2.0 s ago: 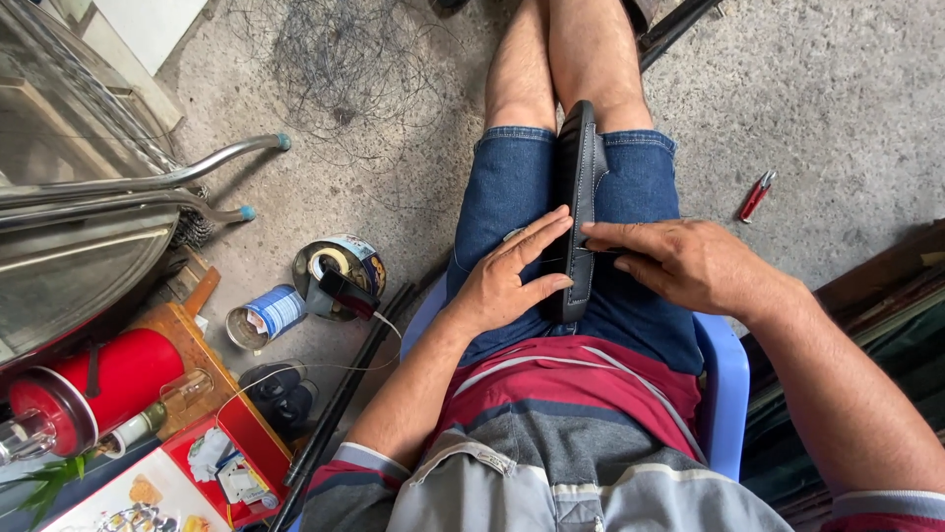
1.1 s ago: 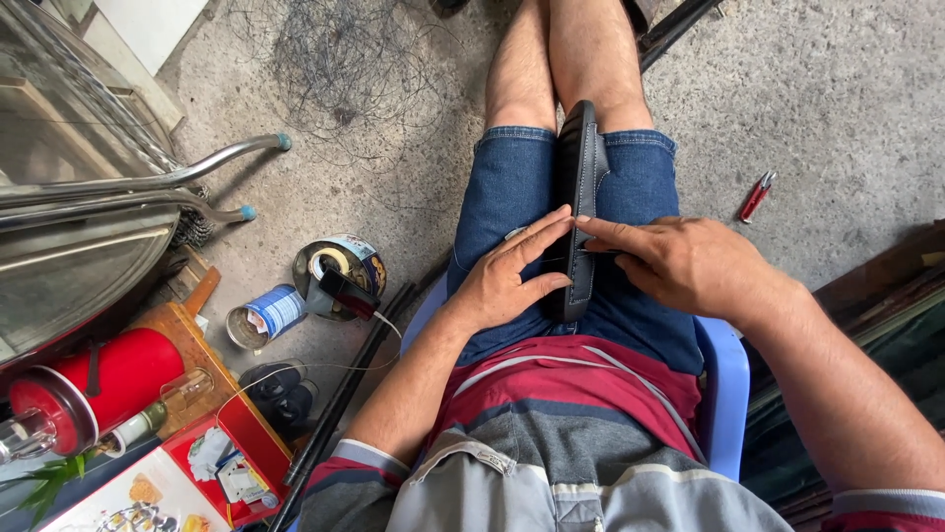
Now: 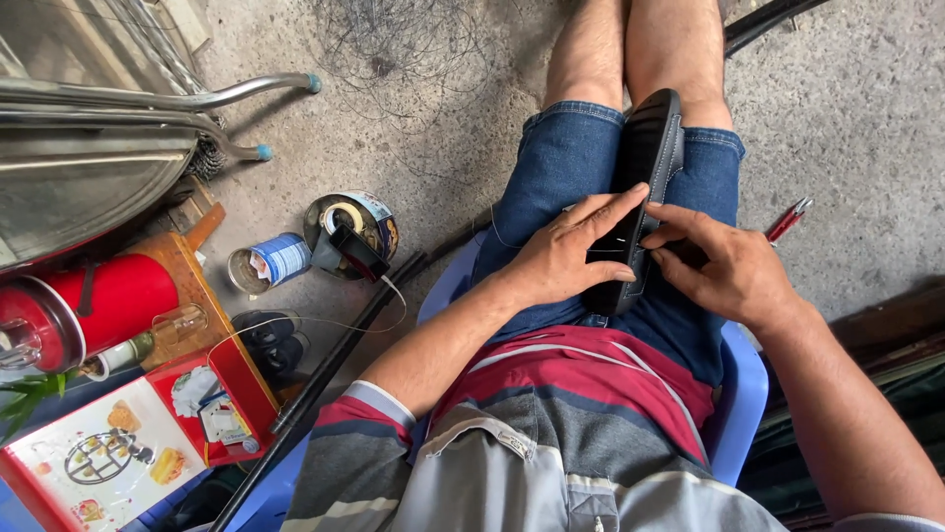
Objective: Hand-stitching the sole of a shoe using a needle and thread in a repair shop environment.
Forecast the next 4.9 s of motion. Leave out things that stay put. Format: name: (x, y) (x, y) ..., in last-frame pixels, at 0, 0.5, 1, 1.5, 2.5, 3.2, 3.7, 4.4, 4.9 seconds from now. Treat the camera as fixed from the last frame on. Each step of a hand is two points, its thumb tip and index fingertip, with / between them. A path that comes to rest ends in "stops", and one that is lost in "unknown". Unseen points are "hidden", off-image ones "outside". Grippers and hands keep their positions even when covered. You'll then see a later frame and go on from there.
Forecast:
stitching awl: (659, 250) (654, 251) (654, 251) (654, 255) (699, 233) (646, 250) (674, 264) (665, 262) (682, 242)
thin stitching thread: (607, 253) (583, 264) (606, 242) (620, 241) (652, 238) (610, 255) (632, 275) (626, 274) (590, 256)
left hand: (628, 279)/(639, 189) (550, 284)/(554, 285) (593, 245)/(583, 223) (594, 258)/(633, 228) (641, 246)/(651, 224) (623, 278)/(631, 266) (609, 293)/(621, 285) (581, 277)/(589, 249) (543, 237)/(569, 230)
right hand: (661, 258)/(653, 204) (658, 264)/(649, 213) (655, 266)/(657, 209) (660, 270)/(648, 210) (667, 252)/(689, 188) (656, 255)/(676, 248) (638, 285)/(648, 259) (661, 268)/(662, 254) (648, 243)/(653, 233)

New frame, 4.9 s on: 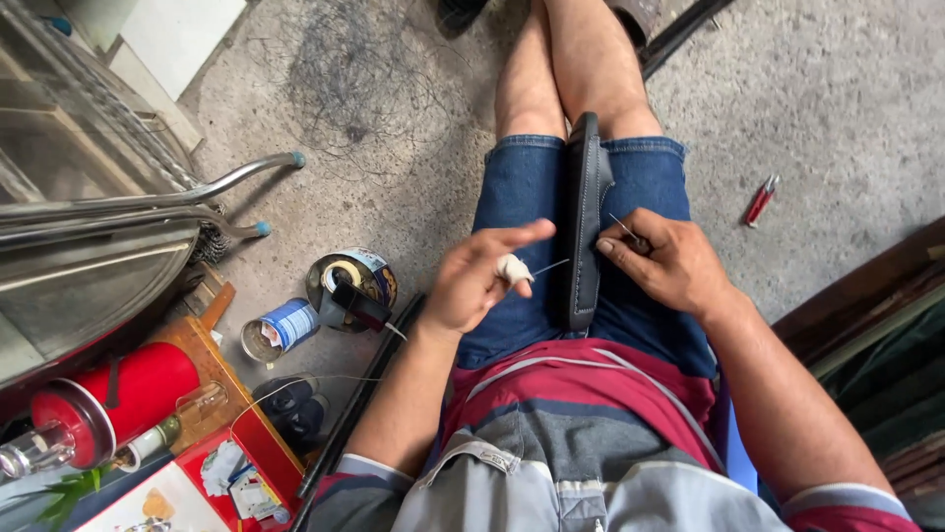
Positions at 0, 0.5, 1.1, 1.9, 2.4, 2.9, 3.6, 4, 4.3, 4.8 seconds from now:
stitching awl: (635, 238) (637, 248) (607, 252) (607, 253) (605, 250) (611, 254) (616, 247) (609, 250) stops
thin stitching thread: (551, 266) (565, 261) (556, 260) (560, 273) hidden hidden (573, 260) (552, 269) (566, 254) (598, 255)
left hand: (501, 257)/(523, 246) (550, 274)/(560, 245) (553, 271)/(549, 233) (573, 284)/(561, 259) (578, 282)/(571, 269) (584, 283)/(578, 272) (572, 289)/(574, 275) (528, 296)/(537, 290) (553, 257)/(549, 238) (552, 269)/(588, 229)
right hand: (604, 245)/(608, 235) (603, 257)/(604, 247) (635, 276)/(596, 246) (627, 269)/(589, 239) (626, 265)/(588, 244) (620, 263)/(597, 239) (618, 262)/(603, 230) (612, 262)/(599, 230) (611, 263)/(597, 230) (618, 269)/(595, 216)

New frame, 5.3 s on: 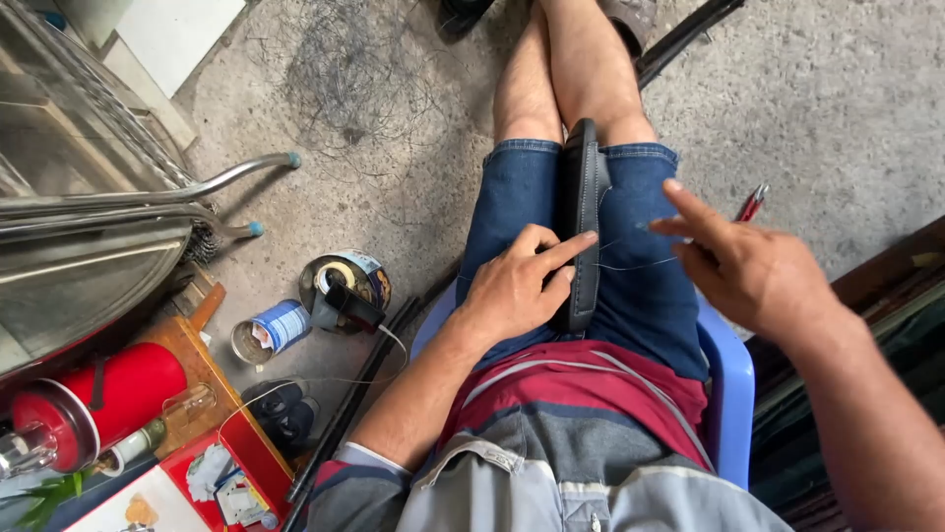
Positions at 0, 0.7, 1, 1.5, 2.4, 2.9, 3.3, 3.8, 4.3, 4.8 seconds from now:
stitching awl: (667, 231) (641, 248) (601, 262) (608, 251) (621, 231) (612, 246) (653, 233) (599, 250) stops
thin stitching thread: (628, 263) (599, 261) (577, 269) (607, 276) (545, 264) (578, 243) (534, 267) (555, 256) stops
left hand: (569, 275)/(592, 238) (586, 264)/(589, 257) (586, 288)/(588, 280) (576, 293)/(583, 285) (497, 241)/(514, 232) (548, 274)/(557, 240) (445, 234)/(459, 231) (568, 274)/(564, 223) (572, 277)/(566, 214) (586, 277)/(578, 211)
right hand: (686, 256)/(670, 188) (611, 268)/(610, 195) (609, 276)/(610, 228) (862, 153)/(872, 144) (602, 238)/(608, 227) (592, 243)/(595, 236) (659, 256)/(638, 225) (615, 261)/(585, 242) (622, 262)/(594, 250) (620, 264)/(599, 253)

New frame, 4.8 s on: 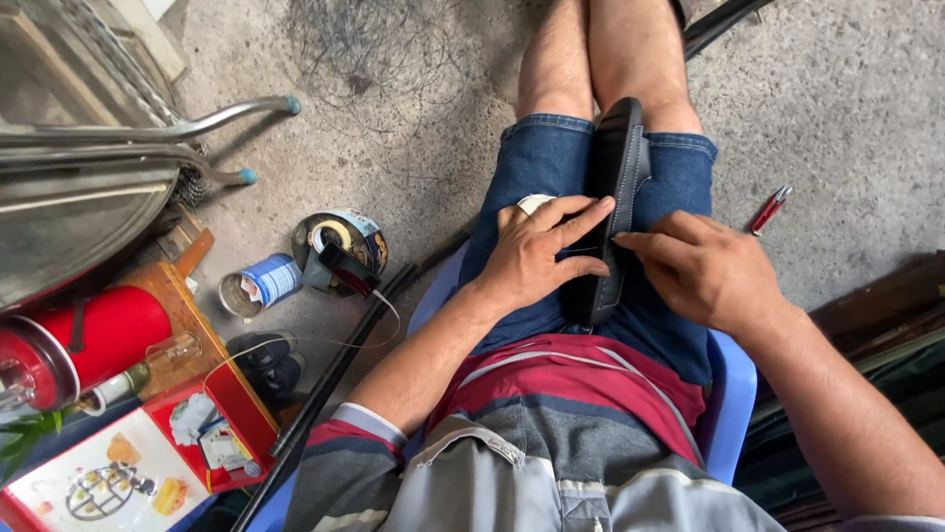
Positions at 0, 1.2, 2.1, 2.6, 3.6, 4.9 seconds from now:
stitching awl: (628, 245) (626, 245) (660, 243) (709, 252) (622, 244) (648, 234)
thin stitching thread: (585, 250) (592, 254) (635, 242) (643, 240) (607, 257) (566, 245)
left hand: (607, 273)/(610, 202) (569, 260)/(580, 257) (571, 248)/(623, 218) (620, 244)/(625, 233) (593, 291)/(609, 274) (483, 236)/(505, 262)
right hand: (645, 262)/(625, 249) (629, 259)/(614, 225) (687, 271)/(663, 200) (675, 272)/(689, 185) (617, 267)/(633, 245) (625, 231)/(631, 225)

